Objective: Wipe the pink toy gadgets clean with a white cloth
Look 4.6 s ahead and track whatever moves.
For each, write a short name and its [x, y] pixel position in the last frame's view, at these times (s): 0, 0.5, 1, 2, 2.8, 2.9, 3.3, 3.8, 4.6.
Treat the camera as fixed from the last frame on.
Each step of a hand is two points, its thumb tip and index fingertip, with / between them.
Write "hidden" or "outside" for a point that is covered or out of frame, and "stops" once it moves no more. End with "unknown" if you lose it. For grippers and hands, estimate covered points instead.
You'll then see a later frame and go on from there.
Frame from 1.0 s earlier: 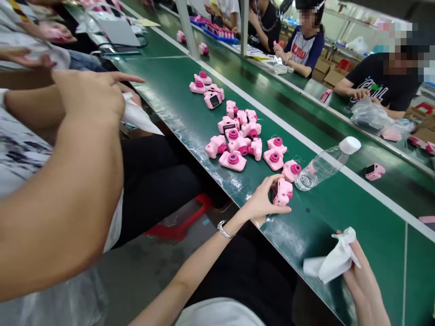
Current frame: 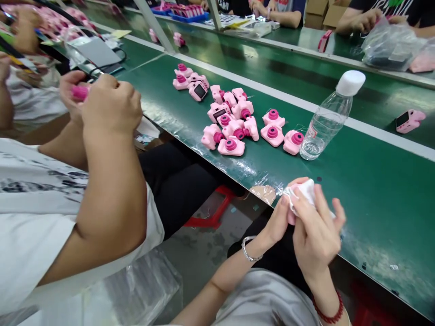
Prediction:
pink toy camera: [294, 201] [294, 189] [302, 207] [293, 192] [296, 197] [292, 196] [288, 195] [289, 196] [295, 199]
white cloth: [304, 193] [320, 229] [343, 238] [321, 198] [316, 206] [307, 202] [309, 202] [316, 201] [326, 212]
left hand: [285, 189]/[304, 182] [272, 175]/[307, 180] [287, 176]/[320, 193] [280, 181]/[305, 181] [287, 186]/[304, 187] [287, 186]/[302, 188] [282, 186]/[295, 190] [279, 186]/[296, 189] [282, 188]/[302, 189]
right hand: [306, 213]/[295, 205] [331, 226]/[330, 218] [351, 228]/[352, 225] [325, 197]/[324, 192] [318, 200]/[313, 193] [312, 199]/[307, 192] [308, 199]/[304, 190] [311, 195]/[309, 188] [326, 202]/[319, 197]

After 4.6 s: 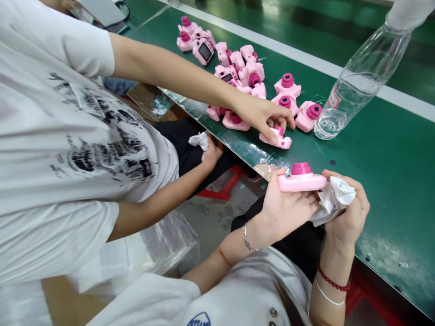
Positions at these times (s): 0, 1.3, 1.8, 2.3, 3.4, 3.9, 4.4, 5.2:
pink toy camera: [301, 179] [302, 180] [302, 188] hidden [313, 202] [310, 187] [305, 188] [301, 192]
white cloth: [335, 197] [352, 209] [373, 220] [338, 198] [369, 198] [345, 213] [350, 197] [353, 213]
left hand: [288, 167]/[310, 170] [290, 169]/[319, 172] [285, 179]/[318, 170] unknown
right hand: [337, 186]/[331, 180] [371, 196]/[359, 190] [371, 216]/[384, 209] [332, 205]/[335, 187] [365, 199]/[386, 190] [348, 212]/[353, 204] [346, 200]/[358, 192] [372, 220]/[368, 196]

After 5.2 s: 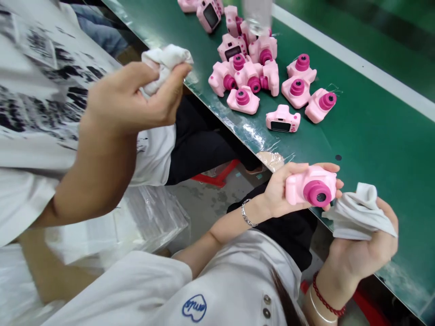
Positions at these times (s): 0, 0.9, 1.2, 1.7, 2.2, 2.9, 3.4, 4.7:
pink toy camera: [311, 187] [310, 178] [307, 183] [309, 188] [301, 181] [321, 189] [319, 182] [328, 196]
white cloth: [359, 214] [314, 213] [396, 214] [357, 200] [342, 206] [353, 196] [322, 222] [363, 202]
left hand: [311, 165]/[337, 170] [310, 159]/[321, 157] [307, 162]/[317, 159] [310, 170]/[315, 166] [298, 164]/[309, 165] [343, 217]/[331, 168] [324, 188]/[327, 170] [337, 216]/[339, 184]
right hand: [378, 222]/[379, 198] [325, 215]/[312, 200] [394, 222]/[424, 205] [366, 203]/[366, 182] [343, 205]/[339, 191] [357, 196]/[362, 183] [326, 223]/[313, 201] [368, 209]/[364, 188]

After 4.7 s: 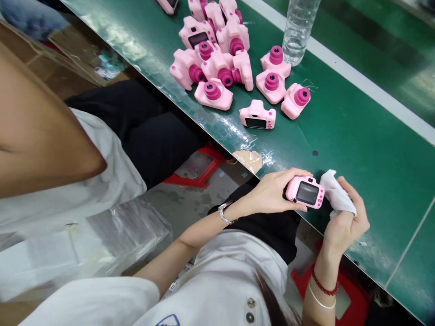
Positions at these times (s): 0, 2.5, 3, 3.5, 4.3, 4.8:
pink toy camera: [305, 192] hidden [290, 162] outside [406, 69] hidden
pink toy camera: [258, 117] [258, 117] [258, 117] [258, 117] [279, 182] [271, 192]
white cloth: [337, 194] hidden [320, 211] outside [345, 208] [336, 237]
left hand: [313, 211]/[315, 179] [278, 139]/[279, 155] [321, 179]/[328, 172] [287, 125]/[260, 95] [257, 182]/[305, 152] [252, 181]/[282, 168]

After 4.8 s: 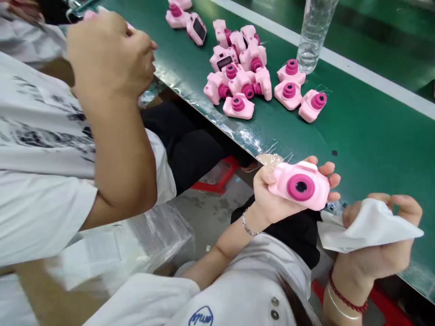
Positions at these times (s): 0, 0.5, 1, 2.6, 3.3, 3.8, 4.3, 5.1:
pink toy camera: [300, 186] [304, 191] [292, 183] [296, 172] [302, 175] [314, 184] [304, 164] [316, 177]
white cloth: [367, 227] [359, 219] [330, 227] hidden [360, 188] [370, 193] [328, 189] [356, 202]
left hand: [286, 175]/[309, 163] [285, 186]/[302, 175] [299, 214]/[318, 166] [291, 154]/[300, 156] [293, 156]/[312, 159] [311, 206]/[330, 157] [315, 179]/[318, 140] [321, 152]/[313, 157]
right hand: [391, 217]/[389, 205] [359, 203]/[359, 194] [310, 215]/[339, 201] unknown

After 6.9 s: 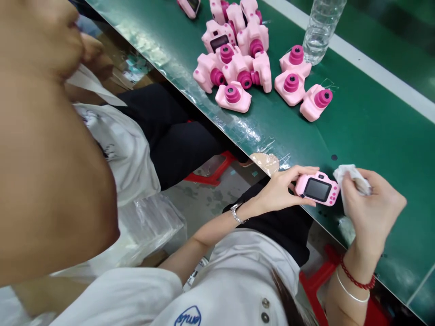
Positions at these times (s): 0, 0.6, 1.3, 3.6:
pink toy camera: [317, 188] [310, 190] [320, 194] outside
white cloth: [350, 181] [328, 175] [353, 204] [363, 167]
clear plastic bottle: [324, 27] [324, 27] [324, 27] outside
left hand: [322, 208]/[318, 176] [319, 202]/[316, 172] [324, 214]/[323, 173] outside
right hand: [344, 175]/[343, 175] [323, 175]/[321, 173] [360, 189]/[343, 181] [397, 148]/[386, 145]

